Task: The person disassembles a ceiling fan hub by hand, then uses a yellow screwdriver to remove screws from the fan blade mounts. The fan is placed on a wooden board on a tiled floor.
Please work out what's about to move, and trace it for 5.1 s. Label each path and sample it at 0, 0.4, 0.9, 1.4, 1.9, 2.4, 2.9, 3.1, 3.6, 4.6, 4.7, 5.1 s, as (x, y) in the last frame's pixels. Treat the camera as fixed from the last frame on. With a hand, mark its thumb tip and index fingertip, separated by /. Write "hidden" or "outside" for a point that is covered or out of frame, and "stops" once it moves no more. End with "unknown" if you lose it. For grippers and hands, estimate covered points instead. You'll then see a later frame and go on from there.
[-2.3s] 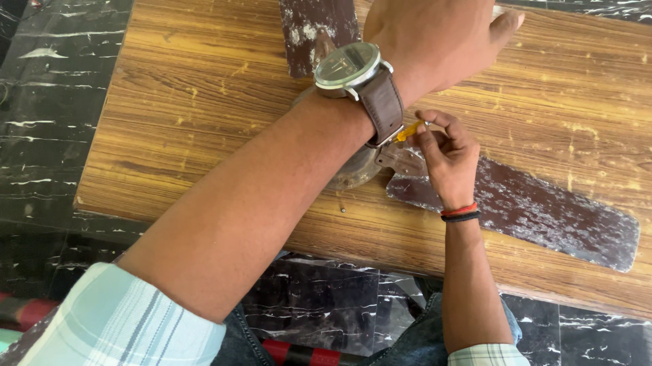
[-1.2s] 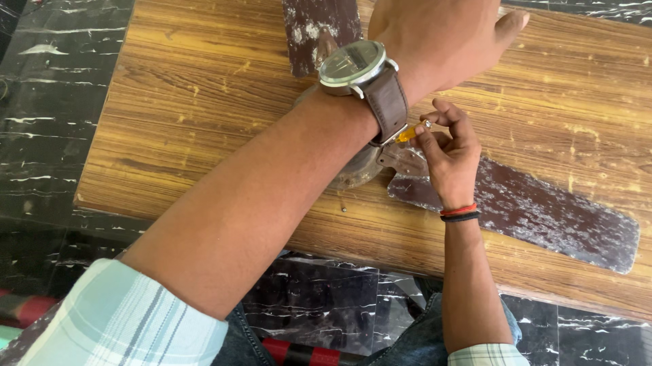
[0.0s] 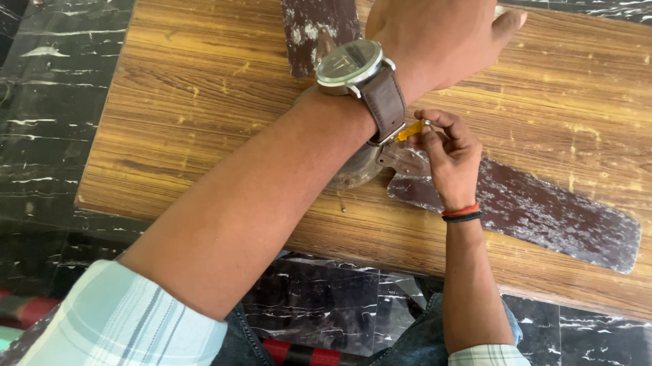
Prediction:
yellow screwdriver: (411, 131) (409, 132) (412, 132) (411, 131) (412, 131) (420, 135) hidden hidden hidden (402, 195) (389, 203) hidden
ceiling fan hub with downrod and blades: (356, 159) (355, 158) (356, 158) (356, 159) (356, 158) (357, 159) (357, 158) (356, 159) (358, 161) (338, 137) stops
small metal screw: hidden hidden hidden hidden hidden (390, 146) (389, 147) (390, 148) (393, 146) (375, 176) (359, 194) (356, 205)
left hand: (519, 19)/(485, 14) (519, 17)/(486, 10) (518, 16)/(485, 13) (520, 17)/(487, 13) (517, 18)/(483, 11) (520, 21)/(481, 19) (521, 21)/(483, 17) (519, 21)/(484, 10) (517, 21)/(483, 11) (511, 19)/outside (513, 18)/outside (517, 8)/outside
right hand: (426, 128)/(425, 113) (421, 130)/(426, 115) (424, 129)/(424, 115) (427, 128)/(429, 111) (425, 129)/(427, 112) (438, 124)/(440, 111) (389, 148)/(397, 143) (390, 149)/(393, 145) (396, 145)/(400, 143) (379, 178)/(377, 166) (365, 193)/(361, 180) (363, 208)/(360, 202)

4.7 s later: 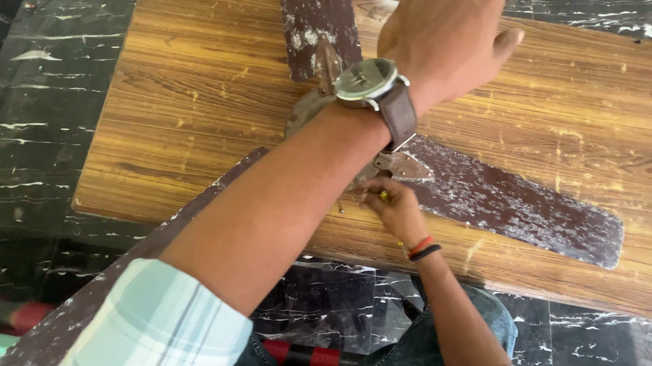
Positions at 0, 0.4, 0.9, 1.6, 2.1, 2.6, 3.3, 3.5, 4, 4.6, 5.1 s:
yellow screwdriver: (388, 206) hidden hidden (431, 202) (408, 167) (396, 166) (363, 191) (354, 196) (417, 154) (426, 148) (426, 149)
ceiling fan hub with downrod and blades: (338, 139) (338, 138) (338, 139) (353, 146) (355, 147) (352, 146) (351, 129) stops
worn brown fan blade: (511, 205) (511, 205) (514, 210) (553, 210) (557, 222) stops
left hand: (512, 33)/(492, 1) (515, 24)/outside (519, 26)/(491, 3) (514, 16)/outside (513, 16)/(472, 18) (514, 16)/(477, 12) (483, 16)/(438, 4) (489, 14)/outside (472, 28)/(417, 6) (474, 40)/(423, 9) (466, 23)/(413, 13)
right hand: (365, 196)/(361, 184) (362, 212)/(359, 205) (385, 201)/(405, 164) (433, 167)/(434, 152) (415, 162)/(417, 155) (397, 165)/(401, 160) (348, 194)/(357, 176) (337, 202)/(347, 183) (423, 161)/(424, 148) (452, 149)/(442, 142) (449, 145)/(439, 143)

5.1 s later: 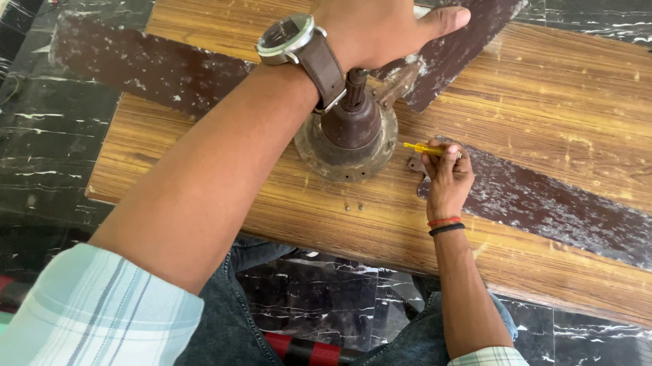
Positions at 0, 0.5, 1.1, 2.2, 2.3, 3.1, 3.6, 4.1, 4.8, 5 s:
yellow screwdriver: (429, 149) (422, 154) (397, 166) (419, 157) (417, 157) (415, 153) (414, 152) (409, 155) stops
ceiling fan hub with downrod and blades: (348, 125) (347, 124) (351, 127) (358, 142) (358, 144) (358, 154) (360, 150) (360, 152) (356, 157) (357, 157)
left hand: (459, 22)/(410, 14) (443, 2)/(418, 9) (448, 7)/(417, 23) (461, 37)/(445, 30) (476, 46)/(452, 41) (511, 32)/(481, 49) (506, 31)/(460, 61) (499, 29)/(475, 29) (510, 21)/(483, 36) unknown
right hand: (452, 146)/(443, 144) (445, 148)/(433, 147) (411, 156)/(405, 153) (426, 150)/(429, 147) (424, 150)/(429, 146) (411, 145)/(421, 141) (412, 143)/(419, 140) (403, 153)/(414, 133) (414, 145)/(428, 143) (413, 147)/(424, 143)

